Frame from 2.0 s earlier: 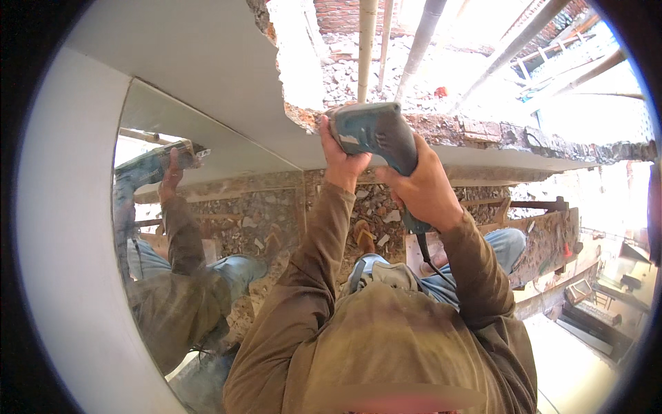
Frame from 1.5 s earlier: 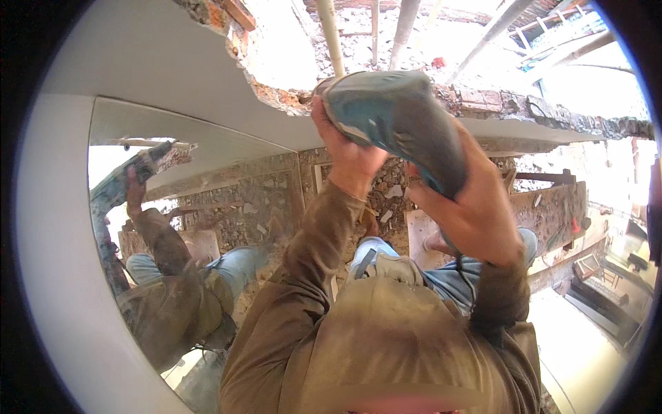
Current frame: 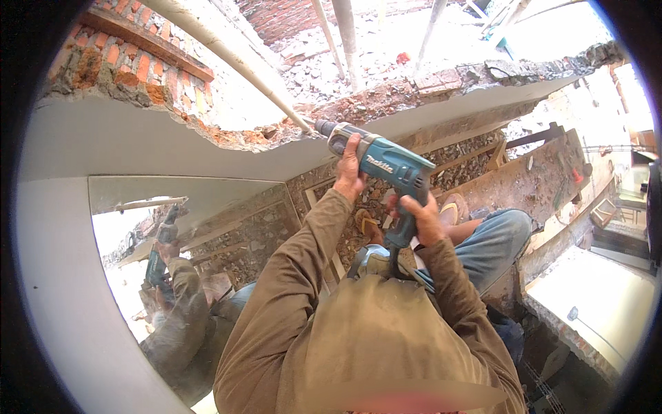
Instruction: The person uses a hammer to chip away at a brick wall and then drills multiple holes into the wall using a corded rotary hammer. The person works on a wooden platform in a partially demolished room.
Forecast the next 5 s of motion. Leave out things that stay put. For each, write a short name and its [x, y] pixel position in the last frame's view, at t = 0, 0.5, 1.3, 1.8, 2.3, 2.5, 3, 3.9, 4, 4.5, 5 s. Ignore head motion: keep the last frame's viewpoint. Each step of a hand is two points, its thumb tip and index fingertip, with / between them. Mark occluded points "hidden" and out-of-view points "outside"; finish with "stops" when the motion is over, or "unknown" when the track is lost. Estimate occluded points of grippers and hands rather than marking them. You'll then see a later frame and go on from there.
teal Makita corded rotary hammer: [388, 162] [410, 131] [399, 156] [394, 156] [386, 159] [382, 162] [377, 159] [425, 170] [435, 173] [397, 155] [371, 135]
left hand: [358, 136]/[368, 138] [368, 118]/[383, 117] [364, 144]/[380, 143] [441, 218]/[415, 197] [432, 220]/[419, 210] [425, 223]/[412, 218] [412, 220]/[395, 217] [375, 139]/[386, 138] [385, 143]/[395, 140] [354, 137]/[374, 128] [410, 214]/[404, 190]
right hand: [405, 197]/[406, 185] [438, 148]/[439, 141] [414, 175]/[418, 168] [411, 172]/[415, 166] [403, 179]/[407, 169] [399, 184]/[403, 173] [390, 178]/[393, 173] [442, 207]/[444, 186] [449, 214]/[455, 191] [405, 195]/[422, 171] [379, 168]/[390, 151]

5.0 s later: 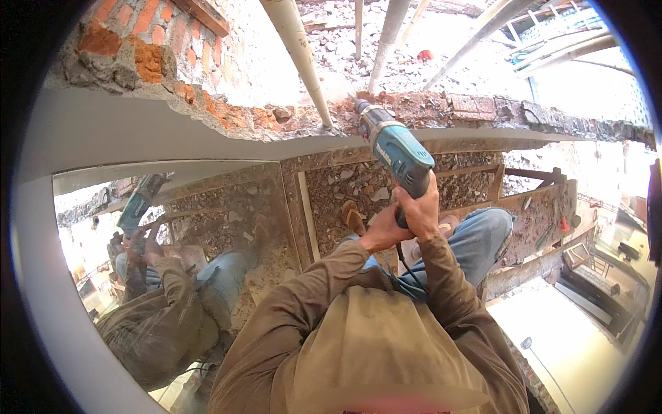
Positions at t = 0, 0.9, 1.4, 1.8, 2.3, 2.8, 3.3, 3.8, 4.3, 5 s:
teal Makita corded rotary hammer: [396, 148] [484, 180] [479, 167] [469, 177] [462, 180] [455, 175] [448, 168] [444, 155] [494, 202] [540, 159]
left hand: [415, 241]/[412, 211] [440, 137]/[461, 141] [432, 133]/[457, 138] [466, 280]/[469, 253] [466, 266]/[464, 246] [456, 256]/[453, 242] [444, 249]/[439, 236] [432, 224]/[423, 214] [464, 157]/[478, 161] [540, 258]/[537, 242]
right hand: [399, 190]/[413, 172] [489, 233]/[509, 209] [484, 208]/[501, 189] [466, 217]/[485, 203] [459, 218]/[477, 206] [450, 209]/[467, 198] [444, 202]/[460, 193] [439, 186]/[448, 174] [491, 248]/[507, 229] [549, 199]/[551, 188]

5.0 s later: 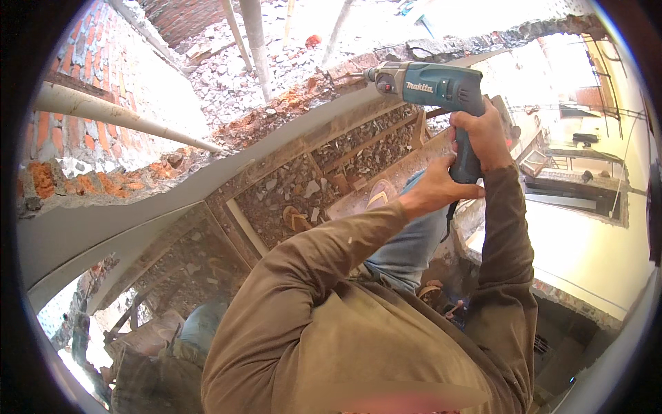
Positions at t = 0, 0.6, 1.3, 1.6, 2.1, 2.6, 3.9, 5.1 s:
teal Makita corded rotary hammer: [428, 85] [416, 115] [409, 130] [399, 126] [391, 118] [412, 152] [314, 171] [386, 215]
left hand: [473, 182]/[466, 167] [445, 200]/[427, 181] [418, 207]/[398, 180] [407, 202]/[393, 188] [392, 192]/[381, 174] [379, 111]/[400, 118] [284, 151]/[295, 149] [339, 198]/[353, 187]
right hand: [455, 119]/[454, 108] [427, 149]/[432, 138] [412, 164]/[418, 156] [402, 159]/[408, 150] [396, 151]/[401, 138] [417, 188]/[422, 173] [336, 210]/[341, 190] [415, 257]/[416, 227]

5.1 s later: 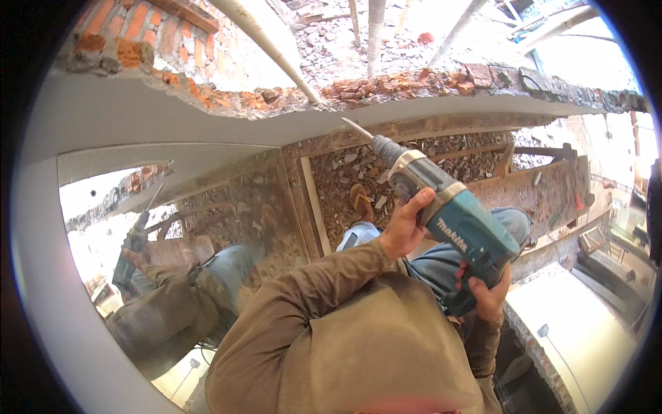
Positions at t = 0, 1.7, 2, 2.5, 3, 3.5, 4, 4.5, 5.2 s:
teal Makita corded rotary hammer: [460, 223] [305, 131] [300, 118] [300, 116] [298, 117] [295, 114] [285, 119] [233, 77] [330, 149]
left hand: [424, 189]/[439, 185] [351, 186]/[373, 156] [419, 204]/[410, 176] [420, 188]/[413, 165] [421, 195]/[410, 167] [421, 186]/[409, 159] [399, 186]/[382, 156] [330, 134]/[324, 117] [296, 167]/[328, 158]
right hand: [470, 275]/[482, 246] [343, 176]/[347, 111] [333, 167]/[332, 99] [330, 160]/[327, 97] [324, 163]/[325, 97] [320, 159]/[315, 94] [313, 159]/[312, 109] [265, 107]/[268, 89] [361, 214]/[368, 155]

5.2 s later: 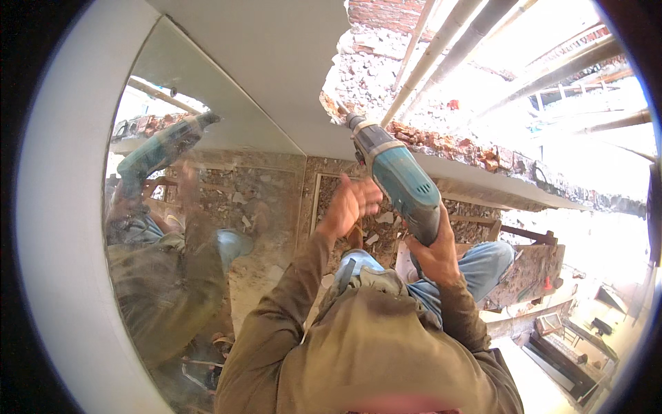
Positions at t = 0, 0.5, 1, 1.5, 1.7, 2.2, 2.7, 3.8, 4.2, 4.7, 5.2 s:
teal Makita corded rotary hammer: [400, 178] [451, 168] [404, 100] [400, 113] [409, 122] [415, 127] [399, 133] [406, 180] [439, 254] [470, 228] [438, 191]
left hand: [356, 180]/[380, 184] [372, 127]/[399, 124] [346, 104]/[371, 92] [348, 109]/[371, 96] [354, 112]/[375, 102] [359, 115]/[379, 105] [344, 119]/[376, 105] [356, 138]/[389, 134] [394, 201]/[412, 200] [418, 175]/[432, 179] [390, 147]/[411, 152]
right hand: [409, 239]/[428, 194] [473, 224]/[503, 168] [423, 129]/[430, 68] [421, 146]/[431, 86] [432, 162]/[444, 104] [437, 164]/[447, 112] [413, 171]/[431, 119] [421, 237]/[457, 187] [444, 306]/[458, 278] [489, 269]/[494, 248] [446, 227]/[464, 205]

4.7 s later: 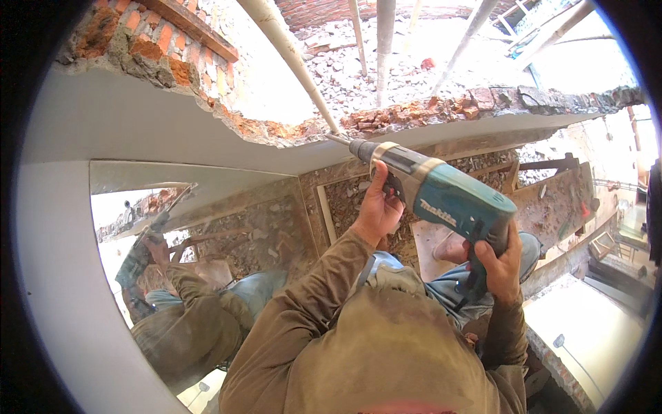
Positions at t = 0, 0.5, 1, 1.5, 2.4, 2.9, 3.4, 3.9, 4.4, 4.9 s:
teal Makita corded rotary hammer: [449, 199] [403, 171] [490, 197] [448, 112] [425, 148] [427, 145] [424, 144] [425, 112] [418, 150] [447, 135]
left hand: [376, 164]/[395, 160] [341, 147]/[366, 142] [422, 164]/[436, 161] [393, 107]/[409, 115] [376, 130]/[388, 137] [372, 184]/[369, 194] [282, 164]/[264, 160] [165, 109]/[98, 146] [166, 122]/[118, 144] [163, 138]/[123, 155]
right hand: [479, 242]/[485, 211] [417, 210]/[434, 176] [525, 226]/[523, 206] [485, 109]/[480, 109] [451, 159]/[451, 153] [446, 162]/[447, 156] [442, 160]/[445, 158] [442, 115]/[441, 117] [436, 167]/[435, 159] [478, 168]/[479, 138]

